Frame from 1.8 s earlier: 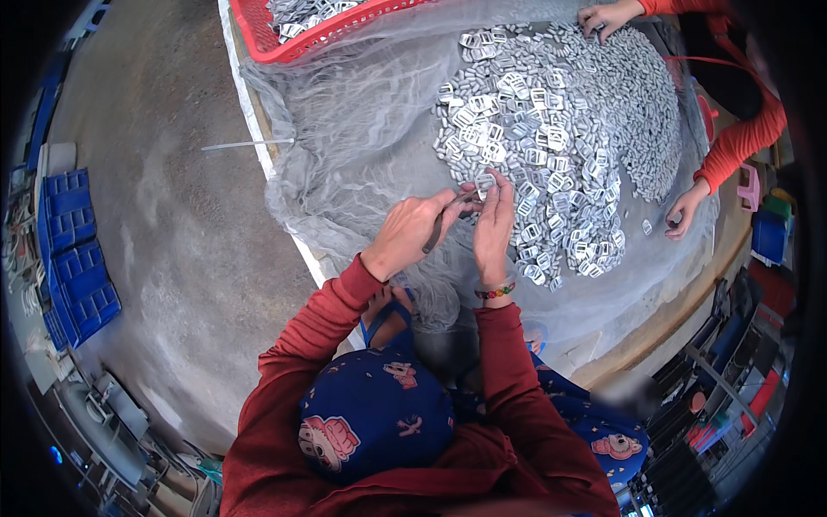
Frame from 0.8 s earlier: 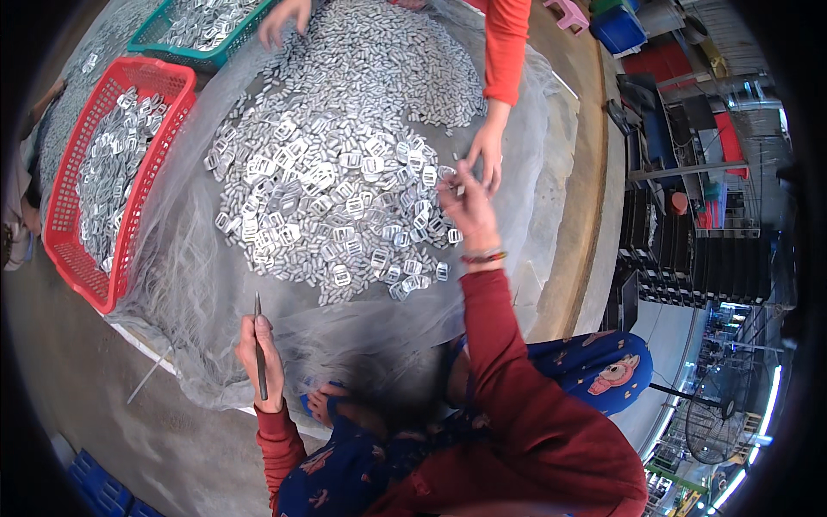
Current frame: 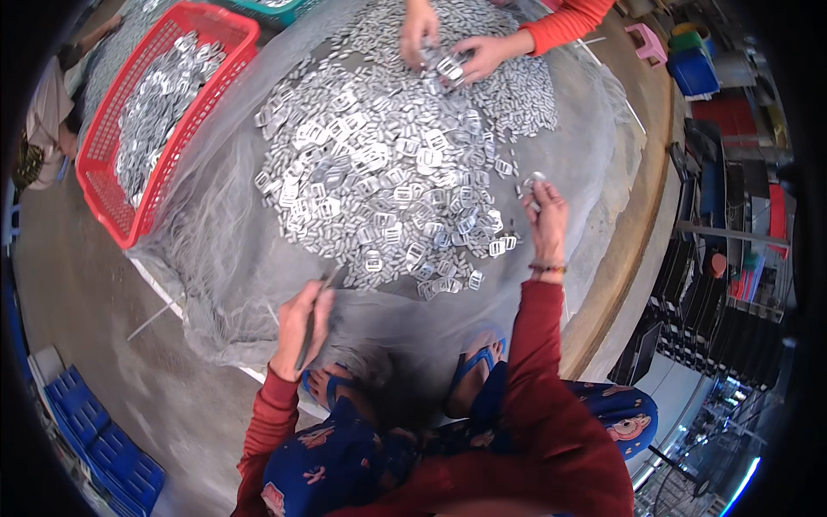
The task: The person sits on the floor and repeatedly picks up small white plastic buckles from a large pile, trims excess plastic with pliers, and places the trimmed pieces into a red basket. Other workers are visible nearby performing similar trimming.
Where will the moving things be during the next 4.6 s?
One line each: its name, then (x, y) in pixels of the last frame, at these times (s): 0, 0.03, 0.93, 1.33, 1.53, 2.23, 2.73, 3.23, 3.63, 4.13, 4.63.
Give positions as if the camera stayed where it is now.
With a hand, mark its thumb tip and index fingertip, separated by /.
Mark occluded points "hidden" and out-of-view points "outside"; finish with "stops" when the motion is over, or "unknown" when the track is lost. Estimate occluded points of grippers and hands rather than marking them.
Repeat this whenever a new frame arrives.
dark metal pliers: (313, 317) (318, 316) (338, 300) (328, 298) (341, 291) (306, 292) (313, 295) (295, 300) (297, 305) (312, 303) (320, 302)
white slotted buckle: (535, 181) (521, 183) (364, 251) (358, 247) (359, 263) (340, 250) (335, 260) (339, 248) (334, 251) (324, 263) (339, 266)
left hand: (326, 293)/(326, 289) (336, 293)/(336, 284) (341, 284)/(333, 284) (333, 281)/(327, 283) (337, 284)/(329, 280) (320, 282)/(323, 285) (312, 279)/(308, 283) (307, 282)/(316, 288) (306, 287)/(303, 289) (308, 285)/(302, 287) (323, 287)/(319, 293)
right hand: (530, 183)/(528, 181) (523, 187)/(518, 185) (362, 236)/(355, 245) (361, 235)/(354, 237) (353, 248)/(356, 240) (342, 244)/(340, 256) (332, 247)/(331, 245) (345, 235)/(335, 245) (333, 257)/(328, 241) (326, 273)/(317, 258) (341, 262)/(333, 257)

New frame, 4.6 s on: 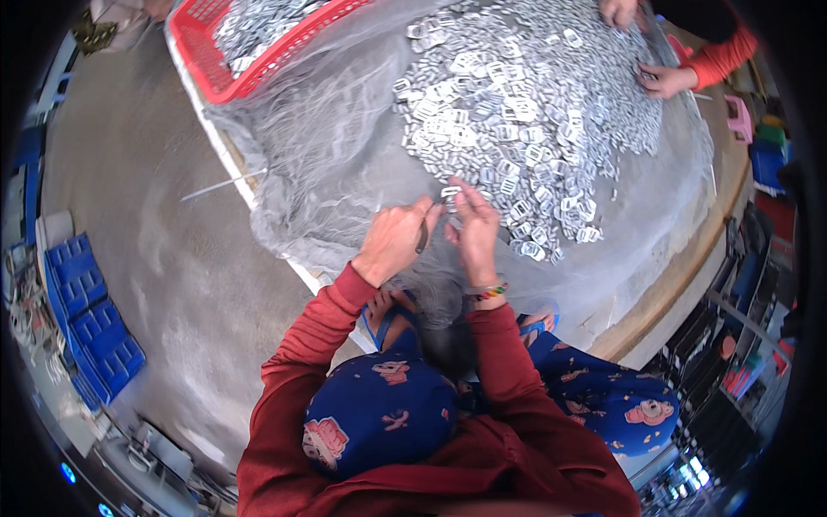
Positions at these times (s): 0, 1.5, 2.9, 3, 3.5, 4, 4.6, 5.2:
dark metal pliers: (425, 225) (423, 221) (369, 196) (360, 197) (356, 198) (412, 198) (387, 198) (402, 212)
white slotted buckle: (451, 198) (493, 155) (444, 109) outside hidden hidden hidden hidden
white slotted buckle: hidden hidden hidden hidden (572, 123) (515, 160) (487, 124) hidden
left hand: (435, 211)/(425, 216) (440, 203)/(428, 209) (388, 172)/(388, 169) (377, 171)/(377, 170) (376, 174)/(373, 169) (434, 182)/(424, 175) (410, 181)/(398, 183) (418, 203)/(411, 190)
right hand: (455, 195)/(446, 188) (502, 157)/(500, 156) (486, 86)/(443, 85) outside (554, 139)/(562, 114) (524, 152)/(519, 144) (498, 133)/(498, 128) (485, 158)/(478, 141)

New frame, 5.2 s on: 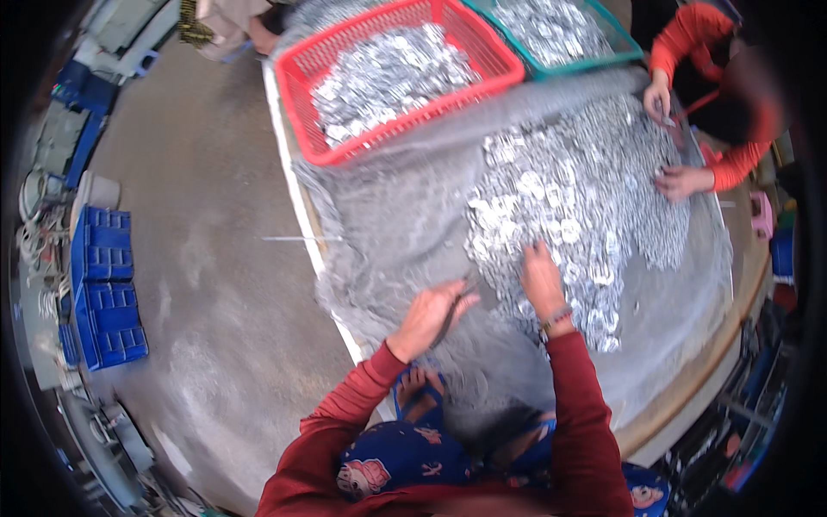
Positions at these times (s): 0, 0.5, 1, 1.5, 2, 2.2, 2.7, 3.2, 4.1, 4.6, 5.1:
dark metal pliers: (455, 305) (446, 306) (379, 307) (411, 303) (411, 303) (411, 303) (411, 303) (411, 303) (411, 303) (394, 310) (365, 316)
handful of white buckles: hidden hidden (530, 288) (575, 302) (577, 340) (539, 342) (531, 300) (559, 289) hidden hidden hidden
handful of white buckles: hidden hidden hidden hidden (515, 295) (509, 288) (518, 269) (505, 295) (343, 99) hidden hidden
white slotted buckle: hidden hidden hidden hidden hidden hidden hidden hidden (642, 309) (553, 263) (496, 276)
left hand: (472, 300)/(467, 288) (468, 299)/(462, 286) (381, 334)/(390, 293) (510, 291)/(518, 284) (519, 317)/(516, 306) (510, 303)/(508, 291) (525, 292)/(529, 269) (510, 282)/(524, 276) (353, 92)/(355, 84) (387, 319)/(386, 300) (380, 334)/(375, 274)
right hand: (529, 269)/(526, 253) (575, 265)/(568, 241) (528, 298)/(539, 282) (571, 303)/(566, 299) (567, 334)/(573, 336) (532, 335)/(546, 329) (525, 301)/(537, 292) (556, 290)/(558, 273) (646, 303)/(652, 308) (554, 265)/(546, 251) (501, 282)/(497, 272)

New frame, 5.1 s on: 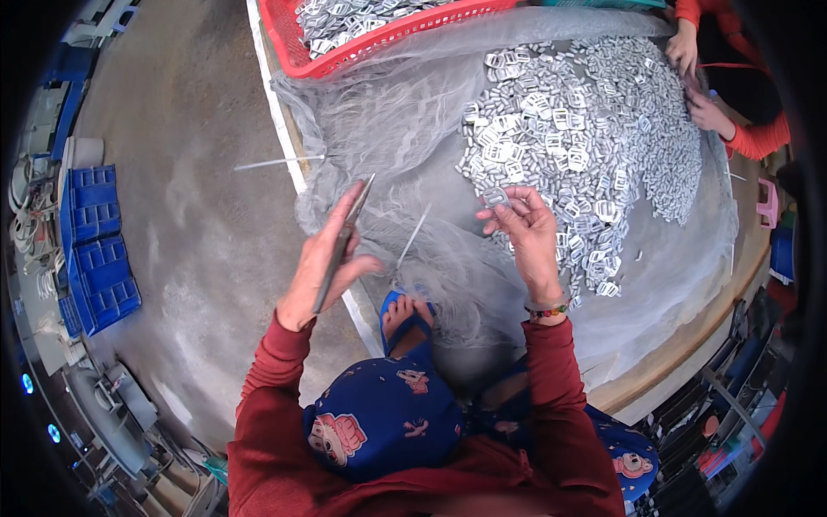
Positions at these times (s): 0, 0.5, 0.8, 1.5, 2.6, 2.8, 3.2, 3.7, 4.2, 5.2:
dark metal pliers: (344, 237) (450, 250) (453, 251) (468, 249) (451, 231) (458, 234) (460, 246) (386, 209) hidden hidden
white slotted buckle: (495, 198) (502, 202) (502, 204) (490, 205) (500, 204) (494, 208) (486, 212) hidden hidden hidden
handful of white buckles: hidden hidden hidden hidden hidden hidden hidden hidden (501, 136) (471, 157)
left hand: (363, 258)/(356, 190) (462, 239)/(457, 228) (458, 241)/(456, 230) (466, 238)/(460, 229) (466, 226)/(464, 224) (469, 230)/(456, 232) (474, 237)/(466, 235) (383, 223)/(386, 206) (497, 154)/(505, 145) (478, 152)/(481, 155)
right hand: (500, 204)/(496, 194) (503, 213)/(500, 188) (503, 213)/(500, 190) (497, 218)/(492, 200) (511, 207)/(497, 196) (505, 210)/(494, 197) (501, 212)/(498, 191) (538, 177)/(536, 176) (507, 184)/(518, 178) (554, 157)/(567, 130)

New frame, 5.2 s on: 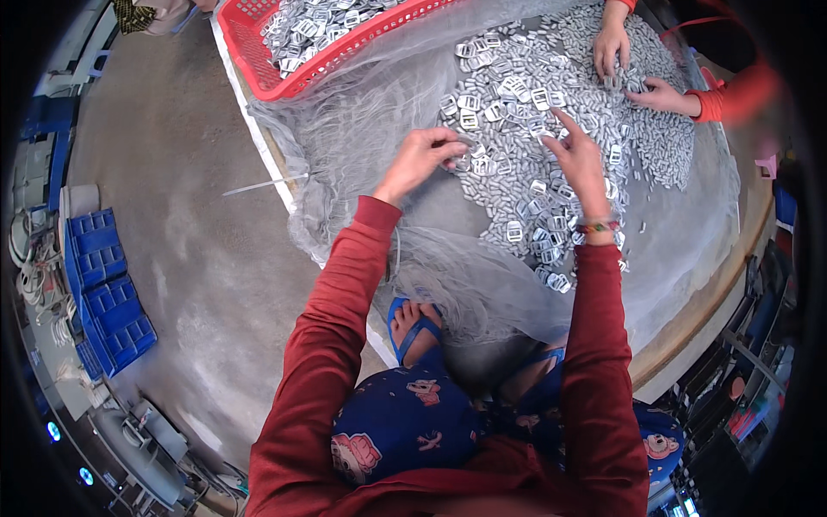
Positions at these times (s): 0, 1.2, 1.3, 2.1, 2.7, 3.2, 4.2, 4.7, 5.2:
handful of white buckles: (455, 153) (444, 177) (443, 180) (432, 150) (473, 177) (458, 158) (448, 143) (490, 130) (486, 174)
handful of white buckles: hidden (518, 213) (517, 213) (575, 218) (540, 236) (531, 220) (548, 183) (547, 199) hidden
left hand: (461, 147)/(464, 149) (453, 160)/(460, 161) (455, 165)/(462, 165) (442, 129)/(463, 126) (481, 191)/(480, 173) (466, 160)/(467, 149) (451, 125)/(457, 110) (493, 136)/(489, 129) (458, 139)/(489, 139)
right hand: (540, 140)/(549, 110) (516, 208)/(520, 199) (512, 209)/(518, 200) (590, 199)/(583, 205) (533, 237)/(534, 217) (517, 223)/(530, 200) (539, 179)/(544, 163) (550, 188)/(554, 169) (507, 182)/(511, 147)

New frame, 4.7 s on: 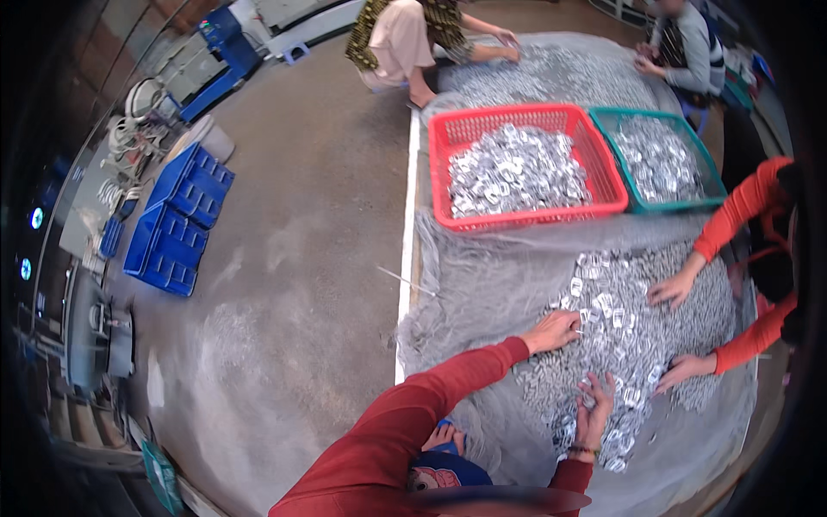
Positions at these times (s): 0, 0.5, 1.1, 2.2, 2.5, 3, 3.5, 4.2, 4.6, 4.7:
handful of white buckles: (572, 327) (556, 359) hidden hidden hidden hidden hidden hidden hidden hidden
handful of white buckles: hidden hidden hidden (560, 336) (566, 340) (547, 380) (547, 338) (550, 345) (562, 368) (563, 363)
handful of white buckles: hidden hidden hidden (598, 386) (595, 401) (565, 407) (614, 414) (581, 389) (610, 420) (614, 419)
left hand: (572, 333)/(572, 326) (550, 325)/(570, 333) (567, 334)/(580, 297) (554, 358)/(568, 334) (561, 340)/(567, 340) (553, 388)/(552, 378) (547, 329)/(556, 338) (560, 341)/(561, 346) (561, 375)/(565, 363) (562, 371)/(565, 363)
right hand: (595, 386)/(604, 373) (572, 367)/(586, 344) (580, 357)/(608, 306) (584, 389)/(613, 360) (602, 389)/(606, 373) (562, 404)/(574, 397) (617, 407)/(620, 405) (572, 386)/(581, 388) (624, 413)/(620, 409) (626, 405)/(621, 400)

